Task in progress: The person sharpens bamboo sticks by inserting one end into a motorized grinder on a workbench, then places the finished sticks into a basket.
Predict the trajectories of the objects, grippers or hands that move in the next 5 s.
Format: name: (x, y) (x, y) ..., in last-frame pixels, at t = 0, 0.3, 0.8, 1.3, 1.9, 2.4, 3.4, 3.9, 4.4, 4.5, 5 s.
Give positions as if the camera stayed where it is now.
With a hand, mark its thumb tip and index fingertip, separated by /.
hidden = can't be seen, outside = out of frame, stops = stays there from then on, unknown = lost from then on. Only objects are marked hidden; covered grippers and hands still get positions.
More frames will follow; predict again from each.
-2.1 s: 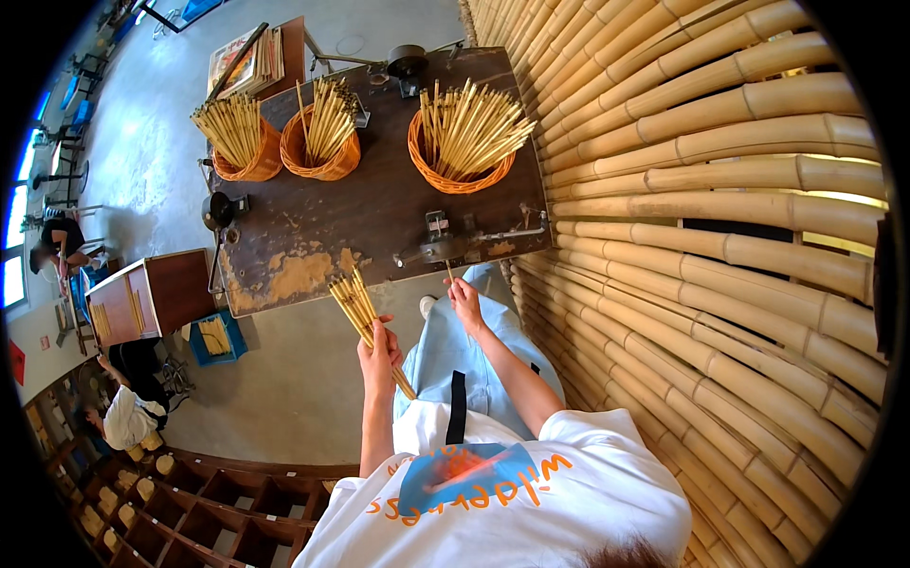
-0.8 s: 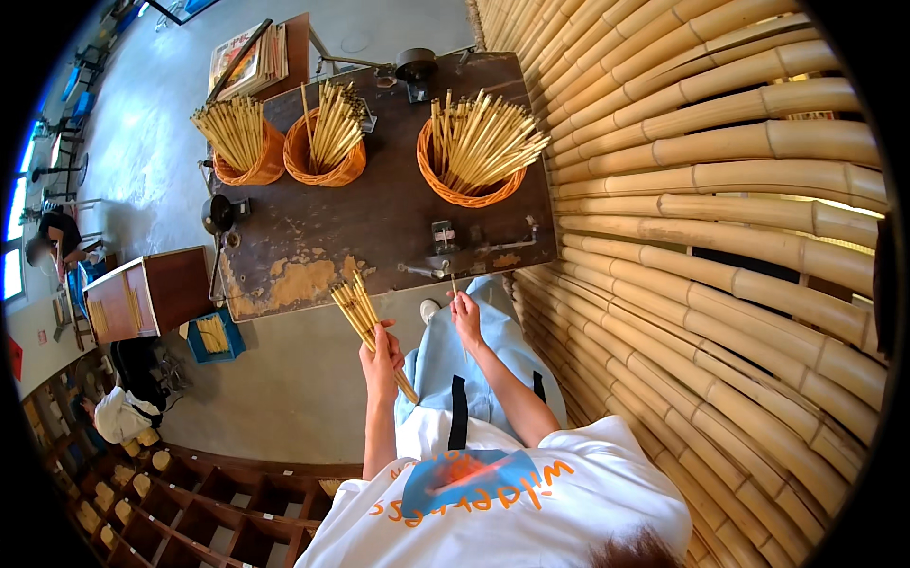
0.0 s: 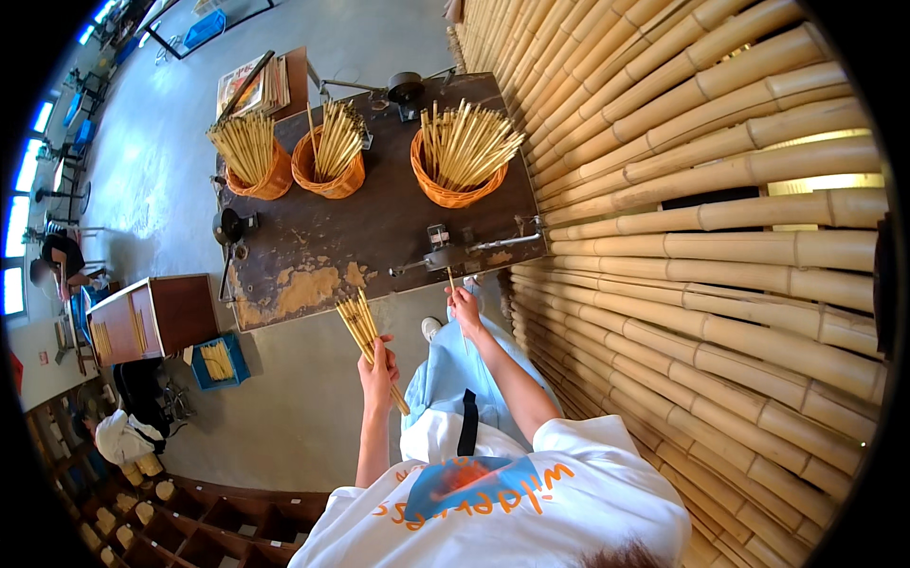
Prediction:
bundle of bamboo sticks: (371, 348) (388, 326) (400, 315) (401, 321) (392, 325) (377, 340) (376, 335) (381, 323) (388, 318) (389, 319) (386, 328)
thin bamboo stick: (456, 304) (464, 319) (475, 163) hidden hidden hidden hidden hidden hidden hidden hidden
thin bamboo stick: hidden hidden hidden hidden (483, 285) (457, 305) (455, 302) (454, 299) (457, 304) (458, 307) (457, 322)
left hand: (378, 339)/(391, 340) (395, 319)/(409, 320) (409, 308)/(424, 310) (413, 317)/(426, 318) (403, 313)/(418, 314) (382, 328)/(398, 328) (382, 322)/(397, 323) (387, 313)/(403, 313) (394, 307)/(409, 310) (393, 303)/(408, 306) (394, 316)/(408, 318)
right hand: (453, 289)/(444, 290) (462, 297)/(453, 300) (485, 149)/(485, 152) (480, 163)/(488, 160) (486, 275)/(477, 286) (453, 292)/(455, 299) (452, 291)/(451, 298) (452, 286)/(450, 294) (452, 288)/(452, 297) (454, 294)/(453, 303) (456, 309)/(452, 318)

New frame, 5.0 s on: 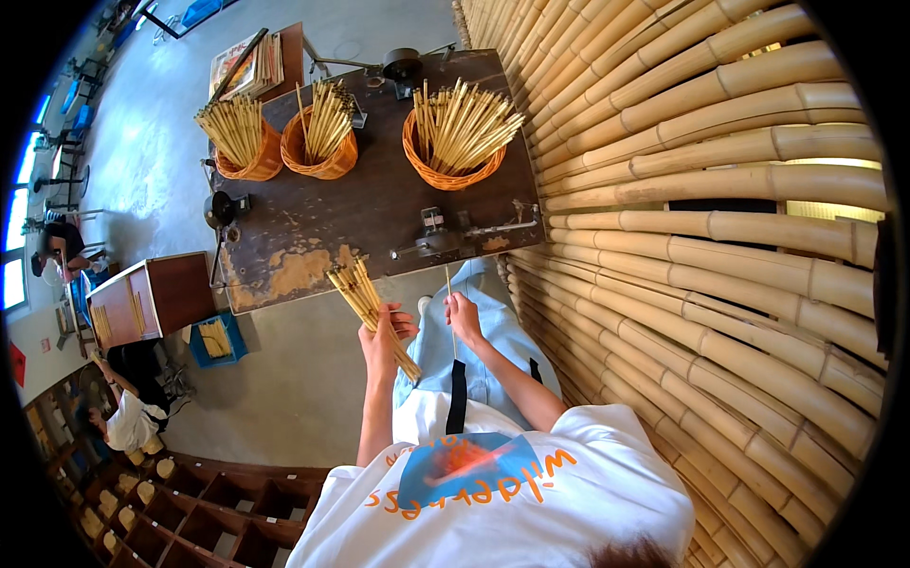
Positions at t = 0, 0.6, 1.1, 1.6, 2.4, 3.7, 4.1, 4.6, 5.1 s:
bundle of bamboo sticks: (374, 317) (372, 320) (379, 324) (398, 317) (356, 338) (364, 323) (368, 332) (368, 311) (362, 332)
thin bamboo stick: (451, 308) (441, 141) (426, 122) hidden hidden hidden hidden hidden hidden
thin bamboo stick: hidden hidden hidden (408, 308) (459, 285) (452, 284) (454, 284) (450, 285) (455, 313)
left hand: (382, 305)/(397, 307) (380, 308)/(397, 309) (389, 313)/(405, 314) (408, 306)/(427, 311) (357, 320)/(376, 317) (365, 304)/(383, 304) (370, 313)/(388, 313) (370, 295)/(388, 296) (364, 314)/(383, 313)
right hand: (450, 294)/(446, 304) (444, 127)/(445, 136) (424, 110)/(435, 123) (407, 296)/(405, 303) (455, 273)/(452, 278) (447, 269)/(442, 276) (449, 269)/(444, 276) (447, 272)/(443, 280) (450, 295)/(449, 297)

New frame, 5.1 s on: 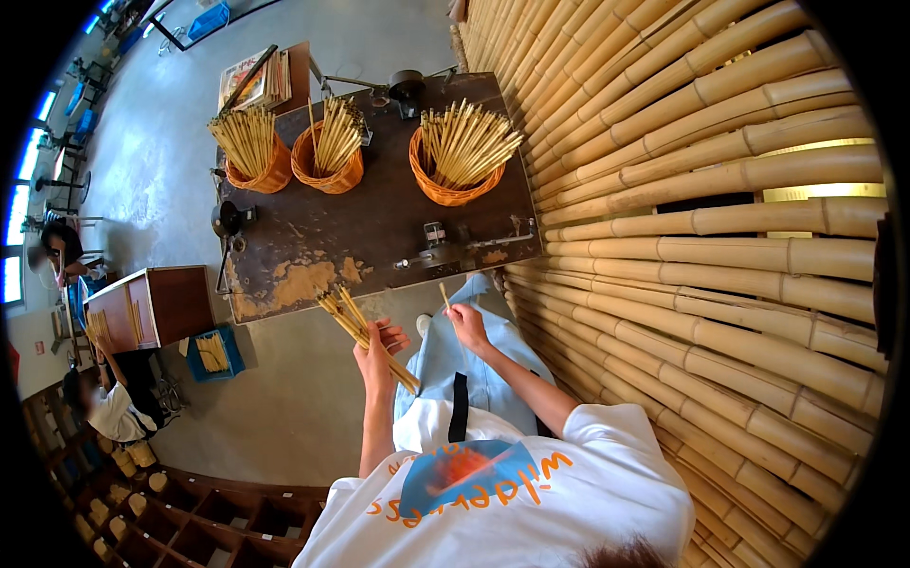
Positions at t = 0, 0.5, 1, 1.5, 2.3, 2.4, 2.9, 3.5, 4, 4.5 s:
bundle of bamboo sticks: (367, 339) (368, 348) (403, 332) (403, 339) (367, 352) (368, 351) (372, 344) (371, 334) (376, 321) (373, 337)
thin bamboo stick: (455, 324) (445, 142) hidden hidden hidden hidden hidden hidden hidden hidden
thin bamboo stick: hidden hidden (410, 325) (411, 332) (455, 302) (454, 299) stops
left hand: (369, 321)/(387, 321) (369, 330)/(387, 330) (414, 319)/(433, 323) (415, 328)/(432, 328) (373, 334)/(392, 333) unknown
right hand: (450, 306)/(448, 309) (441, 140)/(444, 137) (411, 309)/(409, 310) (416, 311)/(416, 308) (446, 282)/(446, 289) (447, 279)/(445, 285) stops

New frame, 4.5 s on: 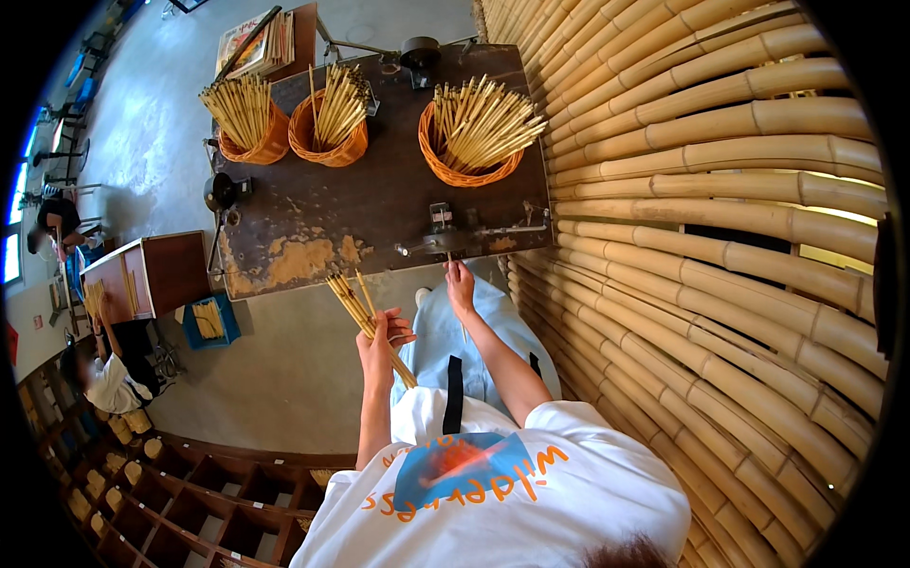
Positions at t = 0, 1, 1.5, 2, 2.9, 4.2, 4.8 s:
thin bamboo stick: (454, 283) (454, 287) (503, 174) hidden hidden hidden hidden
left hand: (379, 311)/(398, 313) (372, 312)/(392, 313) (375, 319)/(394, 319) (376, 325)/(397, 324) (386, 326)/(409, 327) (391, 308)/(413, 311) (391, 306)/(413, 309)
right hand: (452, 260)/(444, 267) (453, 272)/(448, 277) (521, 170)/(514, 171) (456, 139)/(472, 119) (458, 275)/(458, 277) (451, 267)/(444, 273) (452, 265)/(445, 270)

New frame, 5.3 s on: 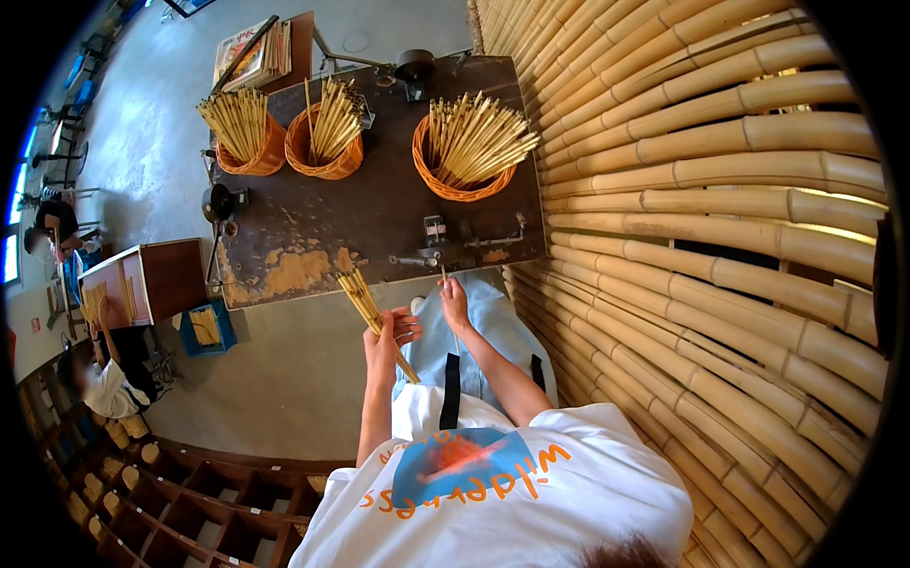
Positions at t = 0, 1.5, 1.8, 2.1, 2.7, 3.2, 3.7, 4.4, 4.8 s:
bundle of bamboo sticks: (375, 322) (380, 345) (404, 340) (401, 346) (350, 341) (351, 335) (354, 329) (364, 340) (363, 343)
thin bamboo stick: hidden hidden (410, 333) (420, 327) (452, 295) stops
left hand: (385, 309)/(406, 312) (390, 333)/(411, 335) (416, 334)/(435, 343) (414, 336)/(433, 345) (354, 334)/(364, 330) (356, 328)/(365, 317) (355, 321)/(366, 308) (362, 331)/(375, 320) (363, 335)/(375, 323)
right hand: (446, 281)/(438, 286) (438, 210)/(444, 201) (410, 320)/(406, 324) (433, 310)/(426, 312) (447, 282)/(441, 283) stops

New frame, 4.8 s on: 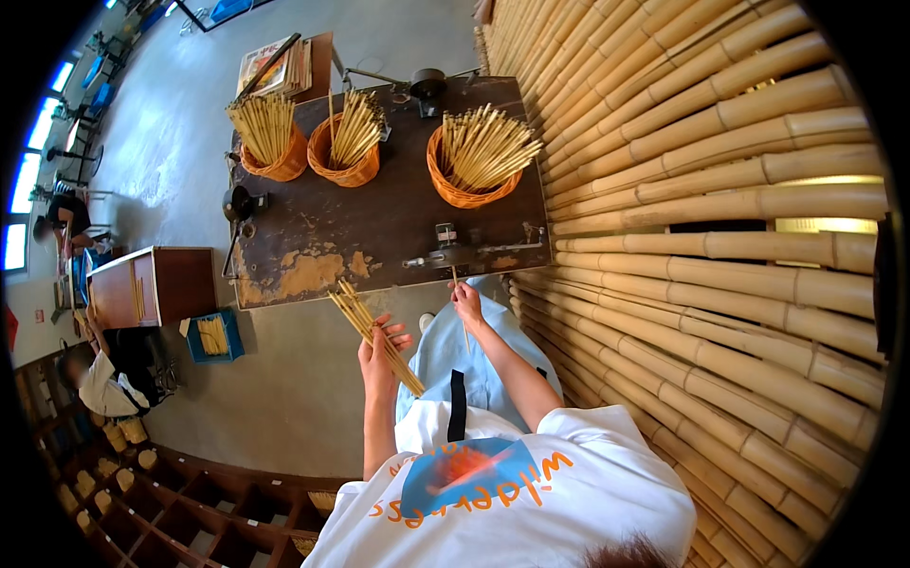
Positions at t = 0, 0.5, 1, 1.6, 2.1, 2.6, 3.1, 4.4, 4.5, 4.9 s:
bundle of bamboo sticks: (375, 335) (378, 344) (381, 350) (402, 340) (377, 349) (378, 347) (381, 329) (391, 328) (388, 331) (384, 333)
thin bamboo stick: (459, 304) (504, 180) hidden hidden hidden hidden hidden hidden hidden hidden
thin bamboo stick: hidden hidden hidden (458, 303) (458, 310) (459, 306) (462, 307) (457, 307) (455, 308) (454, 324)
left hand: (375, 327)/(387, 317) (377, 335)/(390, 325) (383, 341)/(397, 332) (407, 332)/(423, 329) (381, 338)/(396, 333) (382, 335)/(398, 332) (385, 317)/(401, 313) (395, 315)/(411, 311) (392, 318)/(408, 314) (387, 320)/(402, 315)
right hand: (454, 286)/(447, 287) (510, 179)/(505, 175) (466, 171)/(470, 174) (462, 298)/(455, 297) (454, 293)/(453, 296) (454, 287)/(447, 289) (455, 289)/(448, 289) (452, 288)/(444, 288) (452, 288)/(444, 288) (452, 307)/(444, 310)

